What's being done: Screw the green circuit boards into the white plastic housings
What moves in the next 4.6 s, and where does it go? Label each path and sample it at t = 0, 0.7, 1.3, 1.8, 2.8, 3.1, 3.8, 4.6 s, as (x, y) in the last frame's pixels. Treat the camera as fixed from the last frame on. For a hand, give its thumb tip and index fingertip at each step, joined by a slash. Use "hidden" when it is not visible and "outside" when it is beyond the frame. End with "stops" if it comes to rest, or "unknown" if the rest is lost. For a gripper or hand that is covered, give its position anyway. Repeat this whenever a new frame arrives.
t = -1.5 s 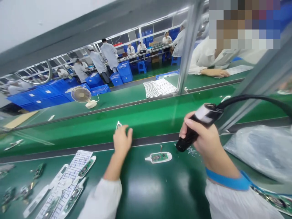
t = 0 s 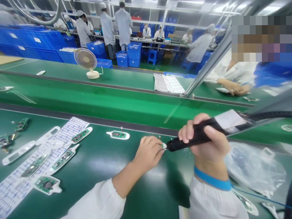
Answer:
black corded electric screwdriver: (208, 131) (203, 131) (192, 129) (191, 129) (189, 130) (232, 132) (188, 133) (184, 134)
white housing with green circuit board: (162, 147) (162, 146) (159, 146) (159, 146) (162, 147) (162, 118) (167, 108) (167, 108)
left hand: (162, 149)/(163, 150) (163, 149)/(162, 151) (160, 148)/(158, 146) (160, 148)/(158, 146) (158, 148)/(157, 145) (157, 121)/(155, 120) (151, 140)/(151, 143) (157, 160)/(158, 159)
right hand: (205, 126)/(198, 124) (196, 126)/(191, 124) (179, 125)/(180, 123) (176, 125)/(178, 123) (180, 125)/(182, 124) (231, 123)/(224, 123) (181, 124)/(180, 126) (179, 129)/(177, 128)

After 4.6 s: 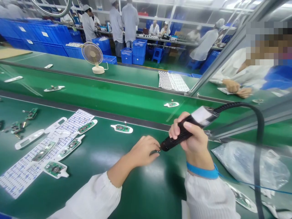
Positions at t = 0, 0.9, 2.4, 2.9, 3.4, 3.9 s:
black corded electric screwdriver: (189, 128) (195, 127) (189, 126) (187, 126) (233, 127) (228, 130)
white housing with green circuit board: (122, 128) (123, 130) (156, 143) (157, 143) (162, 140) (162, 102)
left hand: (159, 154)/(160, 153) (127, 129)/(125, 122) (158, 146)/(154, 144) (158, 145)/(155, 144) (158, 140)/(155, 138) (163, 101)/(159, 99)
right hand: (184, 123)/(182, 122) (185, 120)/(185, 119) (174, 122)/(177, 122) (172, 123)/(176, 123) (219, 118)/(217, 119) (215, 121)/(215, 125)

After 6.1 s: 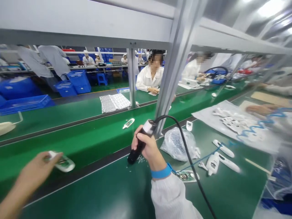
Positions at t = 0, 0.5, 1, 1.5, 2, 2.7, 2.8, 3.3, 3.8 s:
black corded electric screwdriver: (142, 141) (120, 155) (116, 157) (114, 156) (115, 155) (138, 141) (138, 141) (136, 145) (134, 145)
white housing with green circuit board: (62, 162) (114, 178) (114, 179) (114, 179) (113, 179) (104, 131) (104, 130) (107, 133) (107, 133)
left hand: (64, 151)/(57, 158) (106, 179)/(108, 180) (116, 179)/(115, 177) (116, 178)/(115, 177) (115, 178)/(114, 177) (106, 130)/(103, 131) (106, 128)/(103, 128) (119, 173)/(121, 173) (124, 176)/(125, 173)
right hand: (138, 134)/(137, 133) (106, 156)/(112, 151) (99, 162)/(106, 157) (99, 161)/(106, 161) (99, 160)/(106, 160) (129, 134)/(131, 137) (129, 135)/(131, 137) (126, 139)/(128, 139) (126, 140)/(128, 139)

